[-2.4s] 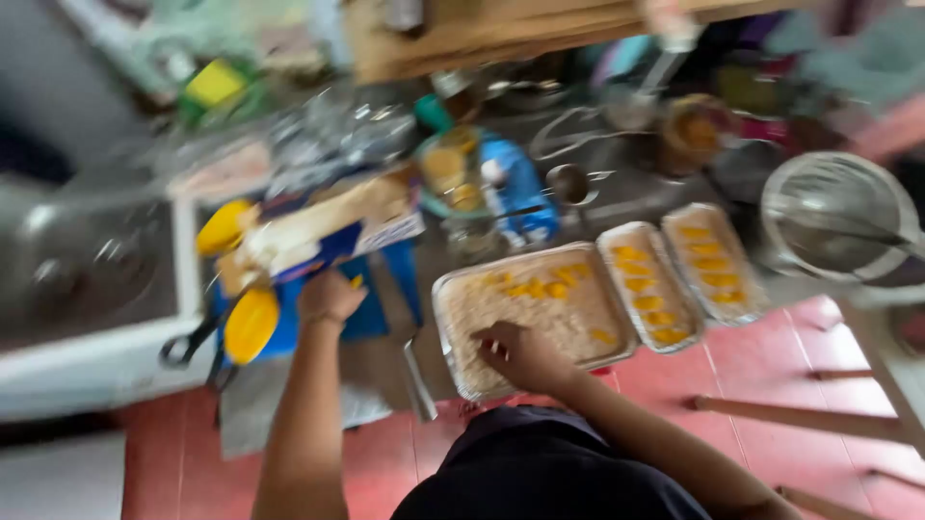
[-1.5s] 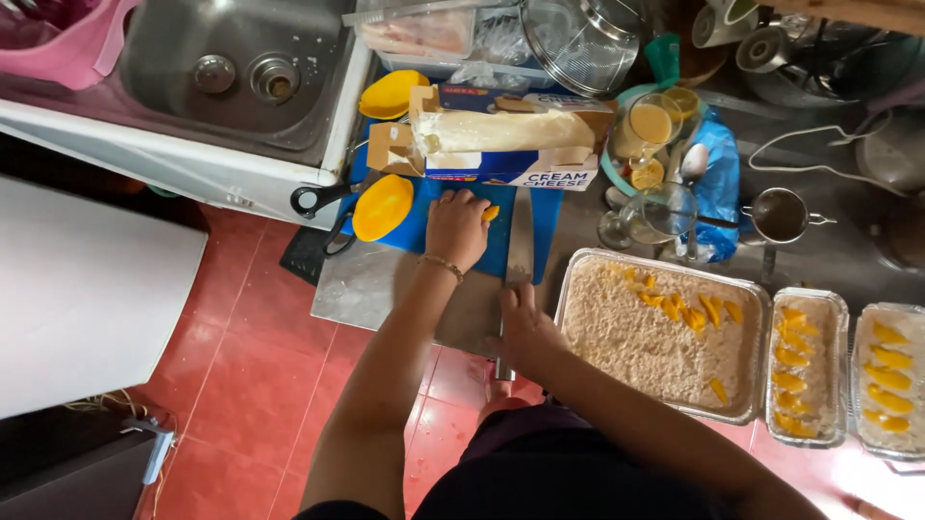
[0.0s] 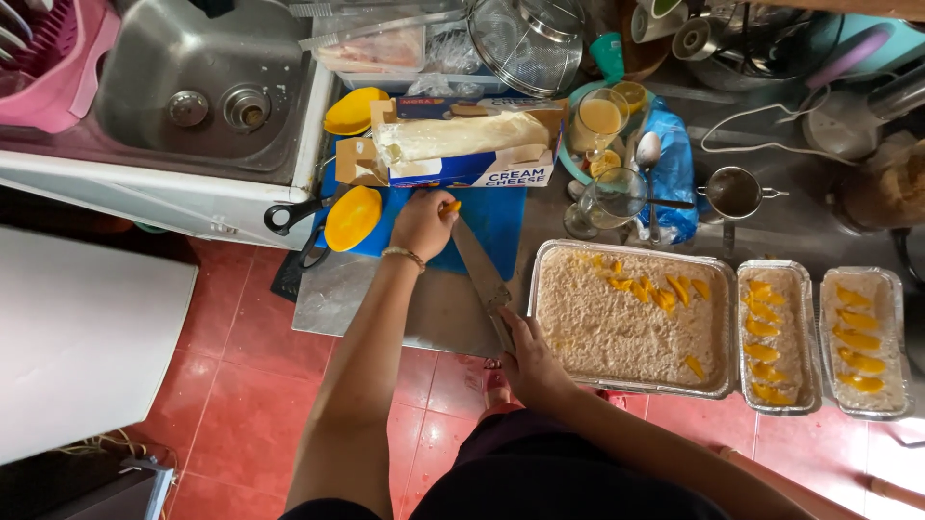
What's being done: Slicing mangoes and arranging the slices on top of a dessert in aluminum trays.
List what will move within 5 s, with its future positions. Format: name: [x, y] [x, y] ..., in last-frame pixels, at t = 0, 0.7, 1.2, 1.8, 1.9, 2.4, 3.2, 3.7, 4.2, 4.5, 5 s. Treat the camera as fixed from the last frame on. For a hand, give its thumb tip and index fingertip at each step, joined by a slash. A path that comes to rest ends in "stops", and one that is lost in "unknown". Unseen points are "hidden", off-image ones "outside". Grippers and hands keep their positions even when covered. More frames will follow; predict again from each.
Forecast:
large kitchen knife: [490, 289] [480, 298] [474, 305] [477, 291] [476, 286] [476, 279] [459, 262] [445, 259] stops
handful of mango slices: [452, 207] [419, 225] [424, 219] [419, 213] [415, 210] [403, 216] [417, 225] [726, 323] outside outside outside
left hand: [454, 211]/[454, 203] [408, 225]/[407, 215] [441, 220]/[416, 212] [431, 215]/[419, 207] [429, 212]/[418, 207] [416, 215]/[413, 212] [430, 225]/[423, 216] [740, 335]/[752, 316] outside outside outside
right hand: [505, 357]/[500, 306] [507, 369]/[497, 322] [496, 365]/[486, 319] [502, 354]/[491, 306] [506, 355]/[495, 306] [495, 344]/[488, 298] [488, 321]/[484, 294] [733, 318]/[699, 310] outside outside outside

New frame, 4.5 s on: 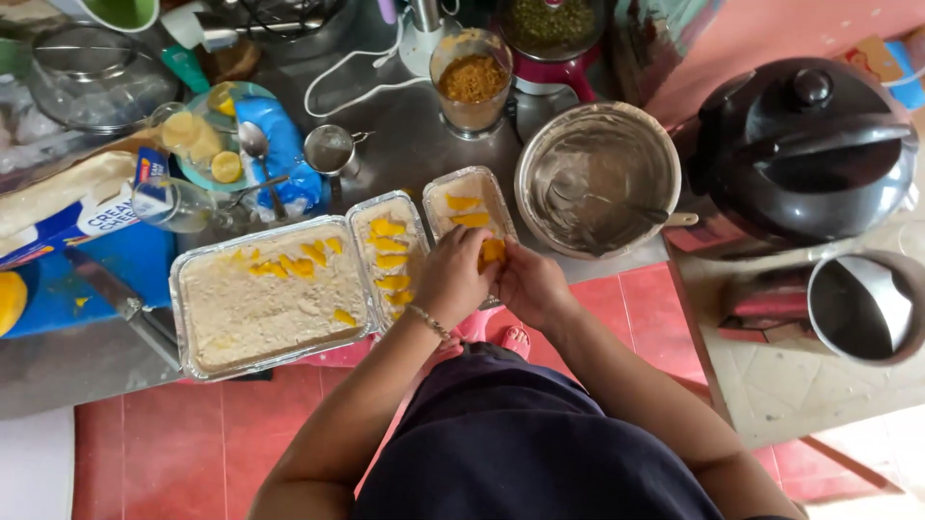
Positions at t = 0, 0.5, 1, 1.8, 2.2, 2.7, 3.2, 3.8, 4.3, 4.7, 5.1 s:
handful of mango slices: [493, 251] [481, 246] [488, 250] [512, 270] [542, 276] [545, 279] [526, 273] [510, 264] [497, 257] [492, 245] [482, 237]
left hand: [497, 264]/[491, 237] [483, 254]/[481, 238] [485, 249]/[482, 237] [496, 277]/[490, 270] [493, 289]/[487, 288] [485, 290]/[488, 291] [492, 293]/[493, 297] [503, 256]/[494, 239] [492, 254]/[489, 243] [484, 236]/[474, 227] [491, 255]/[472, 241]
right hand: [511, 238]/[490, 244] [492, 236]/[477, 247] [491, 243]/[484, 250] [500, 272]/[499, 265] [535, 275]/[536, 275] [540, 278]/[535, 275] [537, 263]/[516, 262] [515, 257]/[503, 249] [495, 250]/[487, 243] [494, 239]/[486, 230] [492, 238]/[485, 227]

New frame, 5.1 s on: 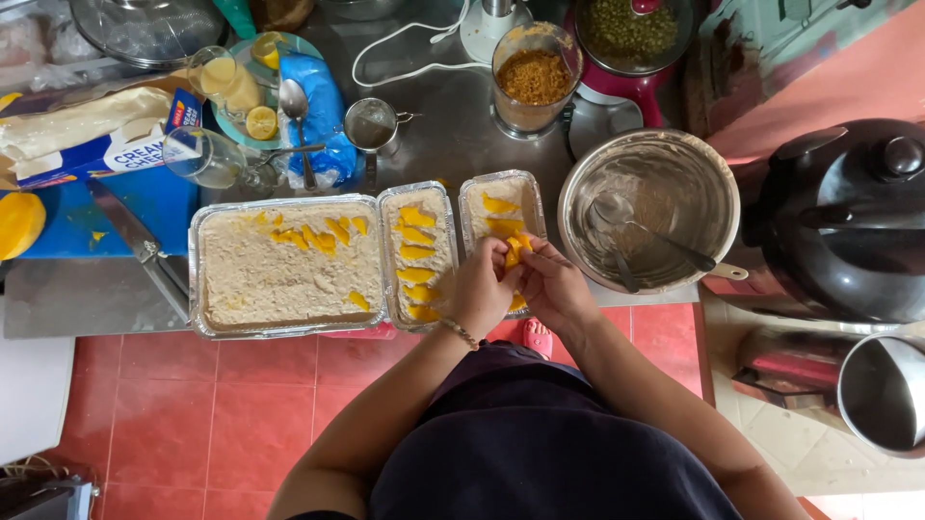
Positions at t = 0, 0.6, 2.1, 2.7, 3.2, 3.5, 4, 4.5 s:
handful of mango slices: [516, 248] [533, 269] [550, 285] [449, 247] [407, 207] [411, 200] [415, 211] [429, 195]
left hand: [522, 270]/[505, 252] [500, 205]/[494, 196] [547, 248]/[542, 237] [444, 239]/[442, 225] [411, 212]/[403, 195] [410, 203]/[404, 190] [410, 230]/[409, 218] [431, 269]/[433, 264]
right hand: [525, 251]/[520, 238] [541, 274]/[534, 262] [569, 288]/[550, 275] [459, 242]/[455, 229] [404, 204]/[410, 192] [407, 199]/[413, 185] [413, 197]/[420, 185] [432, 194]/[436, 183]

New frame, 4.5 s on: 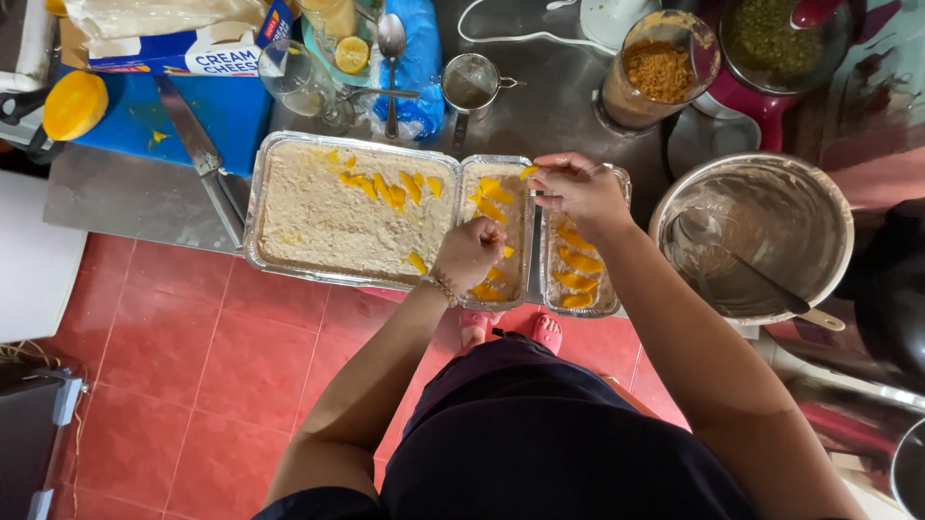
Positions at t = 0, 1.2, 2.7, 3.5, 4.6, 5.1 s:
handful of mango slices: [530, 172] [499, 173] hidden hidden hidden hidden
mango half: [75, 105] [75, 105] [75, 105] [75, 105] [75, 105] [106, 97]
left hand: [503, 248]/[505, 244] [463, 217]/[456, 210] [455, 227]/[467, 218] [602, 238]/[605, 235] [4, 173]/outside [61, 120]/[1, 68]
right hand: [536, 172]/[540, 161] [510, 173]/[508, 161] [619, 211]/[610, 198] [604, 348]/[604, 332] [196, 267]/[195, 253] [152, 198]/[150, 155]

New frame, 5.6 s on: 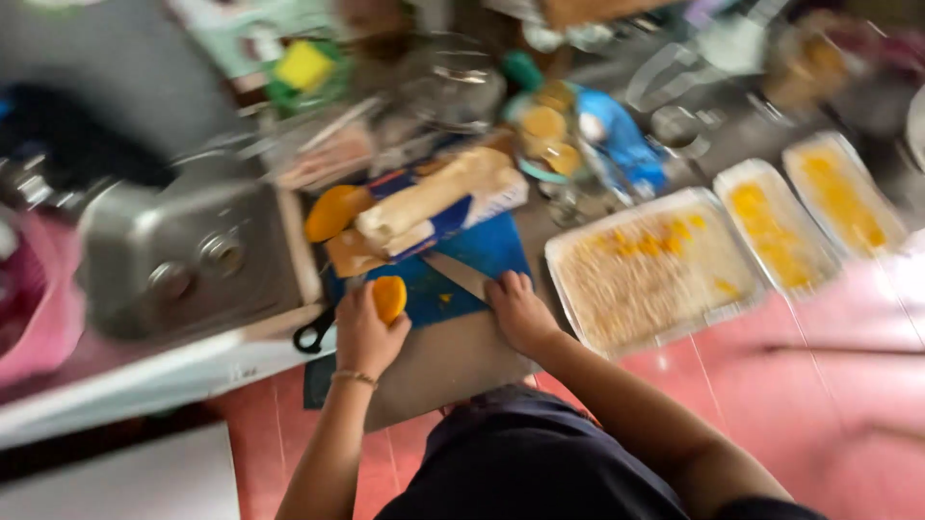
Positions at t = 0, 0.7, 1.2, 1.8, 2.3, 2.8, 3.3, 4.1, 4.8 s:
large kitchen knife: [480, 285] [531, 299] [525, 264] [525, 252] [519, 245] [521, 257] [510, 261] [510, 265] [503, 268]
mango half: [387, 298] [422, 278] [448, 253] [458, 244] [470, 247] [475, 237] [469, 232] [471, 228] [473, 223]
left hand: [402, 314]/[371, 283] [408, 285]/[411, 256] [433, 267]/[427, 219] [445, 254]/[444, 209] [464, 254]/[456, 211] [464, 236]/[460, 201] [444, 223]/[446, 200] [440, 218]/[446, 195] [440, 212]/[443, 193]
right hand: [500, 302]/[491, 290] [527, 329]/[530, 322] [520, 291]/[522, 247] [516, 276]/[520, 231] [507, 273]/[513, 224] [511, 278]/[516, 236] [498, 274]/[508, 241] [498, 281]/[506, 245] [494, 289]/[498, 250]

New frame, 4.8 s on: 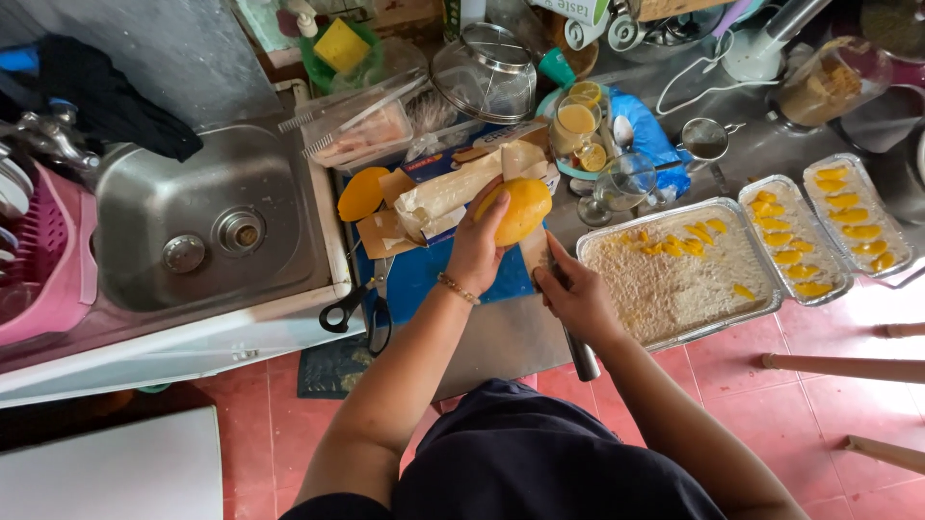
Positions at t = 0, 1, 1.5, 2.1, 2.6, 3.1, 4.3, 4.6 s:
large kitchen knife: [539, 257] [541, 258] [535, 262] [534, 253] [533, 260] [523, 257] [508, 277] [525, 275]
mango half: [515, 211] [522, 214] [516, 206] [521, 205] [519, 203] [514, 199] [506, 212] [483, 233]
left hand: [500, 192]/[495, 177] [508, 198]/[503, 182] [497, 186]/[493, 171] [507, 190]/[500, 171] [500, 184]/[496, 169] [493, 183]/[490, 169] [484, 197]/[496, 179] [466, 217]/[468, 202]
right hand: [543, 273]/[548, 236] [543, 270]/[555, 232] [542, 282]/[546, 243] [535, 267]/[544, 230] [536, 279]/[543, 236] [526, 273]/[533, 233] [517, 298]/[515, 263] [536, 293]/[535, 268]

